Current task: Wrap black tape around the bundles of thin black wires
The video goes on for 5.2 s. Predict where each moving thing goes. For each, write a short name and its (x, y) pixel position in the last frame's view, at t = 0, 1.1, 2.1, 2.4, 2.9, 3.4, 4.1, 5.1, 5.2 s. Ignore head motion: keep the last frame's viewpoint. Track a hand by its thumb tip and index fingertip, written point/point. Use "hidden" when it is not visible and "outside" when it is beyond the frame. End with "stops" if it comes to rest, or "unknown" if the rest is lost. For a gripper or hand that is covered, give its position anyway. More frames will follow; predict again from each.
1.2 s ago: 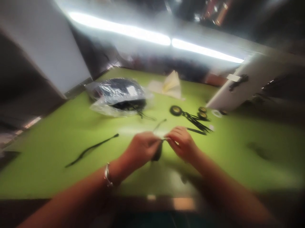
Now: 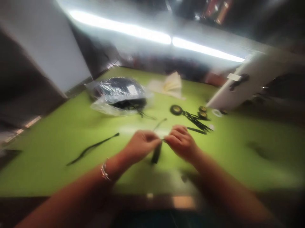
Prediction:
black tape roll: (156, 153) (153, 154) (159, 136) (159, 152) (160, 148) (162, 140) (159, 140) (162, 148) (158, 153)
thin black wire bundle: (162, 140) (162, 140) (164, 139) (161, 139) (163, 139) (169, 134) (165, 135) (163, 140) (163, 142)
left hand: (162, 141)/(160, 144) (159, 143)/(161, 144) (159, 140)/(163, 141) (159, 141)/(163, 141) (158, 140)/(159, 143) (158, 140)/(159, 137) (163, 139)/(161, 142) (159, 141)/(165, 139) (158, 141)/(164, 143)

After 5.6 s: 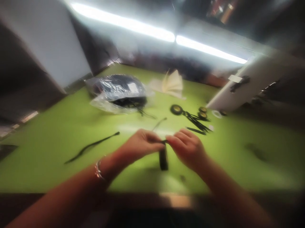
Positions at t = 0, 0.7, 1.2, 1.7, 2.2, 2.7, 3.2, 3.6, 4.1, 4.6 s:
black tape roll: (163, 158) (159, 151) (159, 149) (159, 147) (159, 152) (158, 145) (158, 154) (151, 155) (154, 153) (153, 137)
left hand: (165, 146)/(163, 148) (162, 142)/(160, 146) (157, 141)/(157, 145) (156, 143)/(159, 145) (162, 140)/(159, 144) (157, 140)/(159, 141) (161, 144)/(163, 143) (158, 144)/(158, 146) (160, 142)/(159, 148) (159, 138)/(160, 141)
right hand: (171, 140)/(167, 141) (169, 140)/(165, 139) (168, 141)/(164, 142) (168, 138)/(164, 139) (168, 138)/(164, 138) (166, 139)/(163, 140) (167, 140)/(163, 141) (167, 141)/(162, 138) (167, 139)/(162, 139) (162, 142)/(162, 139)

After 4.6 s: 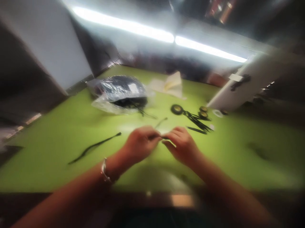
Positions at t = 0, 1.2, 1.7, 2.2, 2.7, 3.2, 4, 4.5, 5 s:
black tape roll: (153, 137) (157, 149) (158, 142) (163, 151) (160, 150) (159, 145) (167, 135) (158, 147) (152, 152)
thin black wire bundle: (163, 137) (164, 137) (161, 137) (162, 137) (162, 136) (164, 138) (165, 128) (163, 138) (162, 137)
left hand: (159, 138)/(161, 141) (161, 139)/(161, 140) (158, 137)/(161, 139) (159, 140)/(163, 139) (163, 136)/(160, 141) (159, 138)/(161, 138) (150, 126)/(150, 124) (166, 143)/(167, 137) (163, 139)/(163, 140)
right hand: (163, 141)/(162, 139) (168, 137)/(164, 136) (164, 139)/(161, 136) (167, 138)/(163, 137) (167, 137)/(162, 138) (168, 137)/(166, 140) (174, 132)/(173, 135) (168, 140)/(166, 142) (167, 138)/(166, 141)

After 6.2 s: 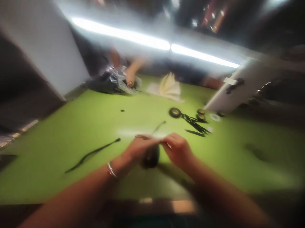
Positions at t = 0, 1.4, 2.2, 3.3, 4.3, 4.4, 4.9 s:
black tape roll: (151, 156) (148, 158) (148, 156) (150, 148) (151, 149) (149, 149) (146, 150)
thin black wire bundle: (160, 142) (160, 144) (160, 142) (157, 132) stops
taped black wire bundle: hidden (178, 95) (190, 117) stops
left hand: (161, 139)/(157, 148) (161, 142)/(158, 145) (161, 140)/(158, 143) (155, 135)/(156, 136) (159, 135)/(157, 134) (159, 136)/(157, 135) (155, 136)/(156, 137)
right hand: (163, 141)/(162, 146) (183, 80)/(182, 82) (195, 118)/(193, 118) (161, 133)/(160, 136) stops

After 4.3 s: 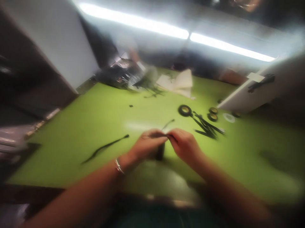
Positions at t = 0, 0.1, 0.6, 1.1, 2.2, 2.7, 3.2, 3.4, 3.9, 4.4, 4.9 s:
black tape roll: (160, 151) (157, 150) (155, 152) (152, 151) (155, 152) (156, 150) (160, 150) (159, 150) (152, 150) (155, 150) (156, 151)
left hand: (169, 138)/(167, 136) (168, 139)/(166, 136) (164, 138)/(165, 139) (163, 134)/(163, 139) (166, 137)/(166, 139) (164, 134)/(163, 137) (170, 139)/(166, 139) (167, 139)/(165, 137) (161, 138)/(165, 141) (165, 135)/(163, 139) (164, 138)/(164, 136)
right hand: (170, 136)/(167, 138) (170, 136)/(167, 137) (170, 136)/(167, 137) (171, 137)/(165, 134) (171, 135)/(169, 138) (167, 137)/(165, 138) (169, 138)/(170, 144) (168, 137)/(169, 140) (171, 137)/(166, 135) (166, 139)/(164, 138) (169, 137)/(167, 139)

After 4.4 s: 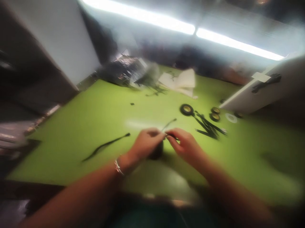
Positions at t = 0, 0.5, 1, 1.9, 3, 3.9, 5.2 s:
right hand: (167, 138)/(165, 137) (171, 136)/(169, 138) stops

